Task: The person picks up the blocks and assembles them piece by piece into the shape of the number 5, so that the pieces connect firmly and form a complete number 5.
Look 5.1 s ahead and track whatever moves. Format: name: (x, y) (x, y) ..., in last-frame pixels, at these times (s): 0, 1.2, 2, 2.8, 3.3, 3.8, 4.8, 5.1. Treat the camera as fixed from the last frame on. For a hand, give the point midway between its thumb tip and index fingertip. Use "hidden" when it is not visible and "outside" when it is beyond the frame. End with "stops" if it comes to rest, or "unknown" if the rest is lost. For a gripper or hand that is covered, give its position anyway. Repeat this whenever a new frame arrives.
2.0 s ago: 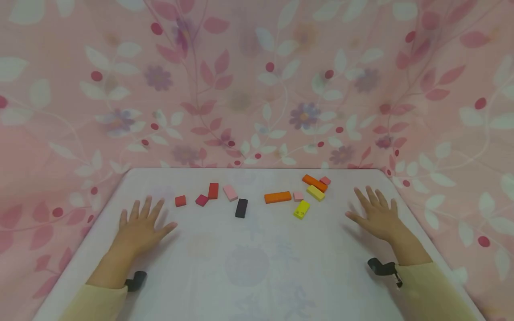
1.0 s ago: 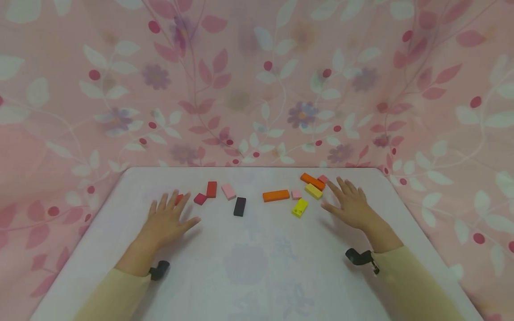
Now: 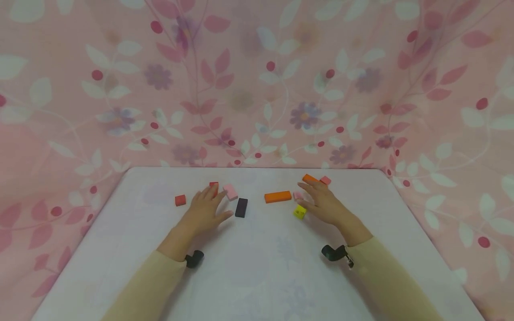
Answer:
black rectangular block: (242, 208) (242, 208) (242, 206) (248, 199) (248, 192) (250, 190) stops
long orange block: (278, 196) (278, 196) (277, 196) (272, 194) (269, 189) (268, 186) stops
left hand: (227, 203) (242, 206) (242, 206) (248, 199) (249, 194) (250, 190) stops
right hand: (297, 194) (277, 195) (274, 198) (269, 195) (266, 190) (265, 187) (264, 185) (269, 185)

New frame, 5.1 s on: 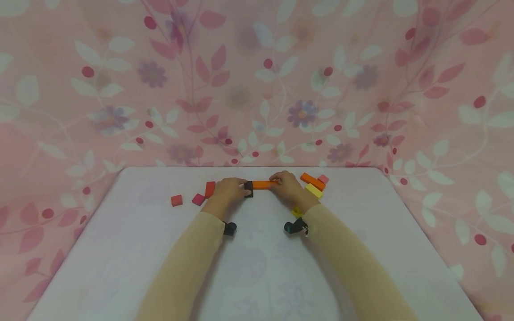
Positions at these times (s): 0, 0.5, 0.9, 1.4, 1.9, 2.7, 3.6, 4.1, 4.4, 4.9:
right hand: (267, 184) (269, 184) (269, 184) (269, 184) (269, 183) (269, 183) (275, 180) (286, 189) (292, 190) (292, 193)

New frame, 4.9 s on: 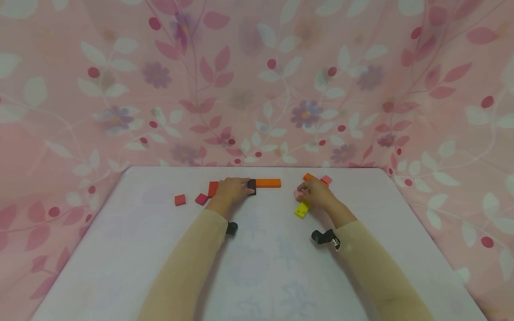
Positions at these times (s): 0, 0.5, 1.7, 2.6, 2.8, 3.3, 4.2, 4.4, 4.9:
small light pink square block: (298, 194) (292, 189) (285, 184) stops
left hand: (249, 186) (250, 186) (250, 186) (250, 186) (249, 186) (250, 186) (247, 183) (242, 183) (232, 189)
right hand: (296, 194) (289, 188) (283, 182) (281, 183) (281, 183) (281, 183) (282, 182) (284, 182) (295, 184)

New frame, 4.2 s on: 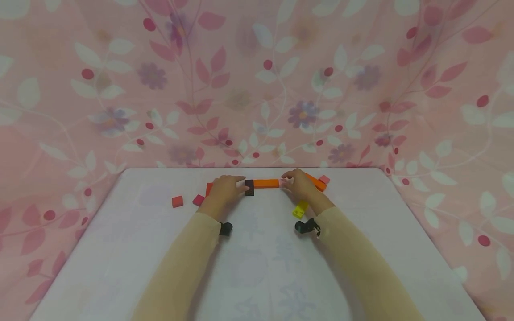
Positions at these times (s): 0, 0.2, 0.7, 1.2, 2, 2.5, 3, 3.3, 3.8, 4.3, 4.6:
light pink rectangular block: hidden hidden (231, 193) (231, 193) (231, 194) (234, 198) (236, 200) (238, 202) (244, 205) (247, 206) (248, 206)
left hand: (245, 184) (239, 184) (229, 190) (228, 197) (228, 194) (231, 199) (233, 199) (234, 202) (241, 205) stops
right hand: (280, 182) (282, 182) (292, 184) (310, 183) (320, 187) (323, 187) (326, 189) (326, 191) (329, 192) (333, 190) (326, 189)

